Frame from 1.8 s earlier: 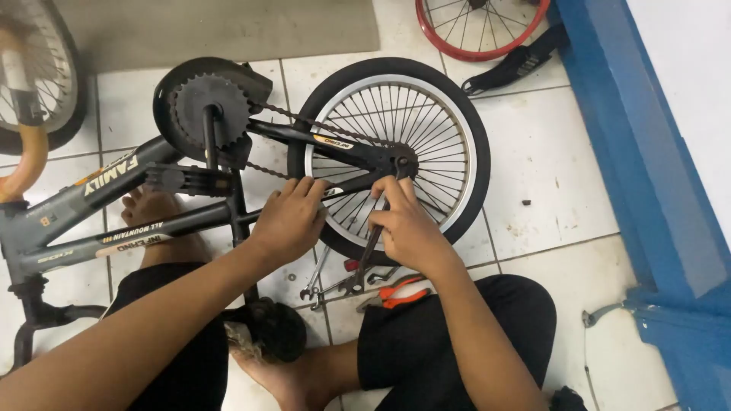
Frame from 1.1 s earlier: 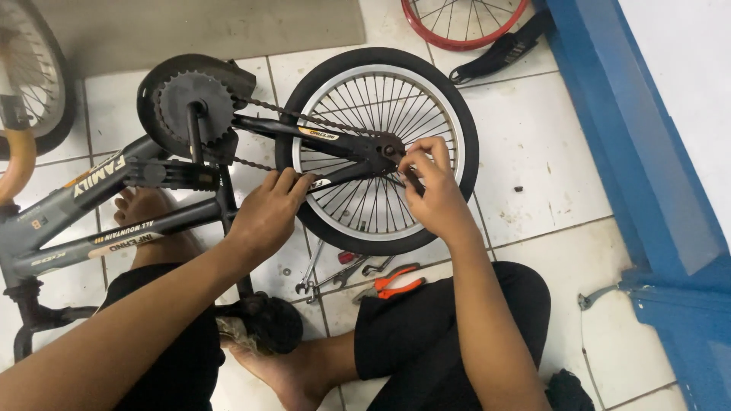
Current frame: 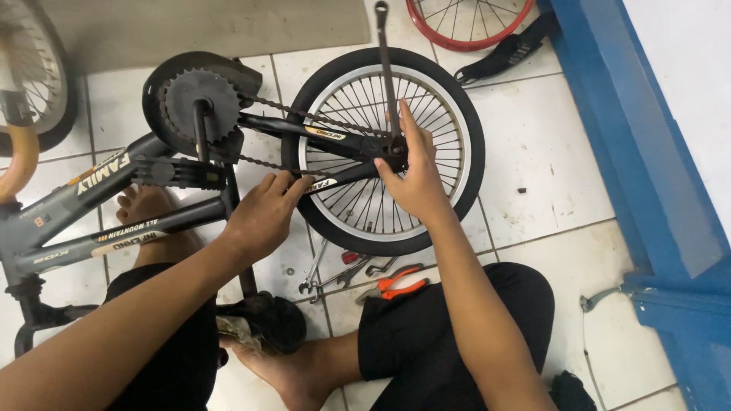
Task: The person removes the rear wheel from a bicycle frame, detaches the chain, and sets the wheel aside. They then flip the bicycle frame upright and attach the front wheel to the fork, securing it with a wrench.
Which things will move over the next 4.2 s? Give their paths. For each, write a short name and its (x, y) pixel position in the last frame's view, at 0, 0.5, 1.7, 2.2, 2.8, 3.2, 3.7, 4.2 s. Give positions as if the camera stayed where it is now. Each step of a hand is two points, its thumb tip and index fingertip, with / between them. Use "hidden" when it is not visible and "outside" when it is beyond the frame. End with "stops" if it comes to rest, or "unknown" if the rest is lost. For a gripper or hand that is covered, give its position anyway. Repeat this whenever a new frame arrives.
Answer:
long dark ring wrench: (388, 78) (328, 158) (382, 216) (448, 171) (337, 221) (331, 218) stops
left hand: (286, 203)/(307, 180) (297, 199)/(310, 146) (344, 250)/(344, 235) (311, 226)/(327, 206) (310, 171)/(323, 188) (300, 166)/(315, 186) (298, 167)/(312, 185) (292, 164)/(308, 183)
right hand: (376, 159)/(402, 100) (385, 152)/(362, 146) (383, 171)/(375, 180) (417, 150)/(414, 143) (324, 199)/(327, 208) (383, 152)/(400, 140) stops

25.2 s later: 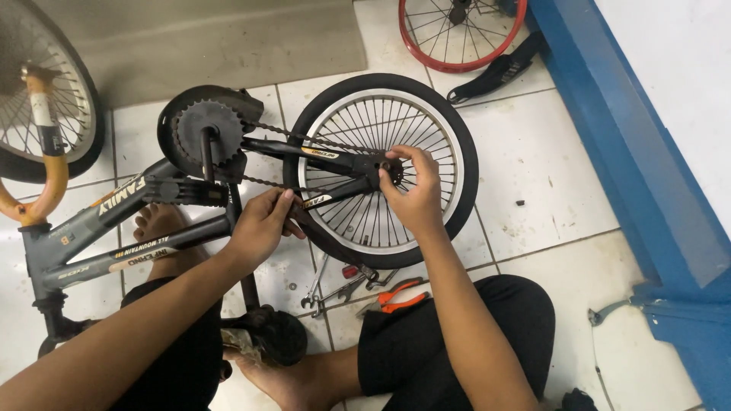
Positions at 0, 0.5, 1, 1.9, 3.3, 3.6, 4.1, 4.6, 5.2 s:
long dark ring wrench: (327, 235) (326, 236) (327, 236) (327, 237) (327, 237) (328, 237) (383, 242) (511, 238) (550, 242)
small axle nut: (385, 166) (384, 166) (386, 165) (385, 167) (386, 167) (387, 163) (432, 156) (543, 183) hidden
left hand: (289, 192)/(303, 205) (289, 191)/(302, 204) (290, 192)/(303, 206) (290, 192)/(303, 205) (289, 194)/(303, 207) (290, 194)/(304, 206) (379, 204)/(383, 217) (513, 167)/(515, 191) (576, 183)/(571, 206)
right hand: (379, 171)/(392, 154) (380, 174)/(389, 153) (374, 168)/(394, 156) (378, 172)/(378, 157) (373, 172)/(388, 157) (383, 167)/(386, 157) (438, 159)/(430, 152) (544, 186)/(542, 179) (534, 214)/(528, 211)

